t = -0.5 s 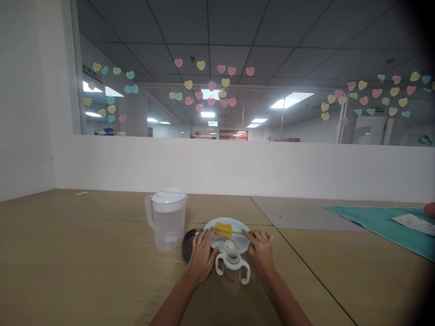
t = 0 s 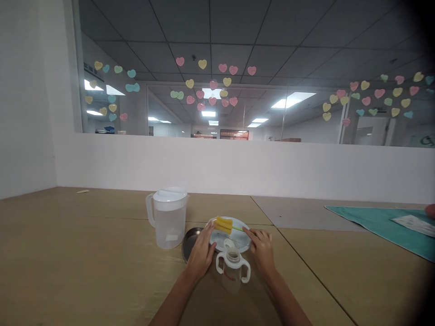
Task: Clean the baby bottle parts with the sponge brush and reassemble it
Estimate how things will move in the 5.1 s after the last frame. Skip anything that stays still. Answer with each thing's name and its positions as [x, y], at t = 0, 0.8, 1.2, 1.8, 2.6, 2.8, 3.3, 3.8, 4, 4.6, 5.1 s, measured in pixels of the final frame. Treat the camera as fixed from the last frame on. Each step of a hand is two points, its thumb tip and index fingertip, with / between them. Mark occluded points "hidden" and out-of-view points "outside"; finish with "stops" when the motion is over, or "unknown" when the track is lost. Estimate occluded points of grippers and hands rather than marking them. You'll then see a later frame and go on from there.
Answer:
clear nipple with weighted straw: hidden hidden [223, 241] [222, 241] [208, 235] [207, 232] [208, 231] [203, 227] [203, 227] [182, 227] [192, 245]
left hand: [214, 243]/[215, 227] [220, 242]/[220, 244] [226, 248]/[222, 247] [224, 245]/[222, 245] [213, 234]/[211, 233] [211, 234]/[211, 232] [210, 231]/[213, 233] [207, 230]/[210, 229] [206, 230]/[208, 228] [187, 226]/[186, 226] [194, 236]/[195, 232]
right hand: [254, 239]/[243, 229] [260, 241]/[249, 233] [262, 242]/[250, 232] [263, 242]/[250, 232] [251, 233]/[246, 228] [247, 234]/[241, 231] [249, 234]/[246, 229] [245, 237]/[241, 234] [246, 237]/[242, 236] [256, 234]/[252, 230] [255, 234]/[250, 232]

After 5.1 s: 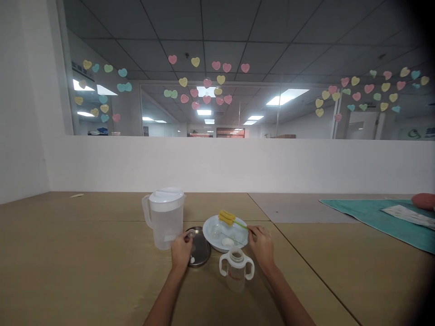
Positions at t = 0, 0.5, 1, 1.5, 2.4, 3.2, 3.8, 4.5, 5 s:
yellow sponge brush with green handle: [236, 222] [231, 229] [228, 228] [224, 234] [232, 222] [233, 223] [226, 226] [227, 221] [233, 219]
clear dome bottle cap: [221, 232] [221, 232] [214, 224] [210, 232] [195, 236] [195, 233] hidden hidden [197, 231]
left hand: [192, 236]/[192, 231] [197, 237]/[201, 235] [204, 236]/[204, 230] [205, 236]/[206, 225] [195, 237]/[196, 231] [200, 241]/[203, 235] [203, 236]/[206, 235] [207, 238]/[211, 239] [222, 247]/[228, 246]
right hand: [252, 230]/[247, 228] [248, 233]/[241, 232] [245, 232]/[239, 230] [241, 233]/[240, 232] [250, 229]/[247, 228] [251, 230]/[248, 228] [245, 231]/[244, 230] [243, 229]/[241, 230] [250, 229]/[247, 228]

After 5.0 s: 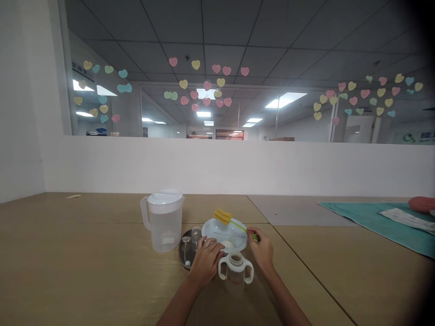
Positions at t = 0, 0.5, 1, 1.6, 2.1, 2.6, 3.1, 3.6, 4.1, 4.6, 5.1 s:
yellow sponge brush with green handle: [232, 222] [238, 222] [236, 225] [232, 226] [234, 230] [237, 235] [237, 233] [240, 236] [235, 243] [231, 240] [238, 238]
white screw collar ring: [226, 244] [226, 244] [226, 244] [226, 244] [226, 244] [226, 244] [226, 244] [226, 244] [222, 246] [217, 246] [225, 244]
right hand: [250, 232]/[247, 231] [255, 232]/[252, 231] [253, 233]/[249, 232] [250, 234]/[246, 233] [254, 235]/[250, 236] [261, 237]/[256, 241] [259, 236]/[255, 237] [257, 235]/[255, 237] [253, 238]/[251, 242] [253, 236]/[249, 239] [259, 234]/[256, 239]

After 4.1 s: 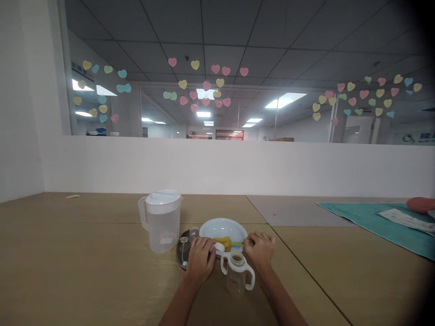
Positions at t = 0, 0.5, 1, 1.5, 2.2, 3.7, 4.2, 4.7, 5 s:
yellow sponge brush with green handle: [232, 244] [228, 241] [235, 239] [239, 236] [230, 243] [252, 221] [243, 230] [244, 230] [235, 237]
white screw collar ring: [218, 247] [213, 247] [222, 244] [222, 244] [214, 244] [208, 236] stops
left hand: [214, 247]/[219, 245] [216, 246]/[214, 235] [215, 246]/[214, 239] [215, 246]/[216, 242] [216, 245]/[213, 235] [207, 239]/[206, 229] stops
right hand: [250, 238]/[248, 243] [250, 237]/[246, 240] [256, 235]/[253, 239] [258, 235]/[255, 238] [250, 237]/[247, 242] [246, 230]/[250, 246] [237, 248]/[249, 259] [238, 257]/[247, 260] [237, 268]/[246, 268]

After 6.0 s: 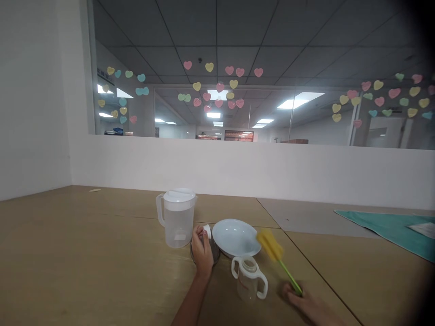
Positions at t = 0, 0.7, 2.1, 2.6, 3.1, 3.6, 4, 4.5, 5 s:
yellow sponge brush with green handle: [279, 260] [254, 217] [251, 232] [251, 231] [251, 231] [250, 233] [249, 235] [246, 242] [249, 239]
clear baby bottle with white handles: [249, 278] [249, 278] [249, 278] [249, 278] [251, 279] [225, 247] [214, 237] stops
white screw collar ring: [207, 232] [208, 231] [208, 240] [210, 242] [211, 246] stops
left hand: [204, 232]/[200, 225] [205, 233]/[204, 227] [209, 239]/[209, 237] [214, 237]/[214, 237] [260, 290]/[256, 260] [239, 253]/[226, 235] [226, 239]/[216, 226] [226, 244]/[226, 230] [219, 238]/[226, 228]
right hand: [282, 292]/[287, 299] [261, 227]/[259, 241] [268, 233]/[269, 244] stops

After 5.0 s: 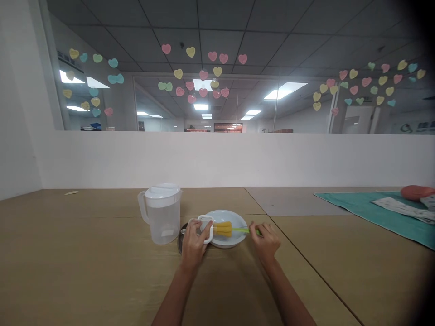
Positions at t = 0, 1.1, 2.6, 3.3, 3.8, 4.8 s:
yellow sponge brush with green handle: [233, 230] [246, 223] [247, 248] stops
clear baby bottle with white handles: [200, 230] [232, 258] stops
clear nipple with weighted straw: [184, 238] [184, 238] hidden [186, 235] [197, 216] [208, 234]
thin wire straw brush: [222, 232] [222, 232] [228, 231] [228, 233] [232, 232] [226, 223]
left hand: [205, 232]/[211, 222] [238, 265]/[231, 239] [188, 234]/[187, 236] [191, 231]/[189, 244] [198, 226]/[200, 218] [212, 233]/[214, 234]
right hand: [253, 223]/[254, 232] [255, 236]/[252, 231] [245, 232]/[244, 226] [248, 231]/[248, 231] [250, 227]/[249, 227] [243, 211]/[239, 217]

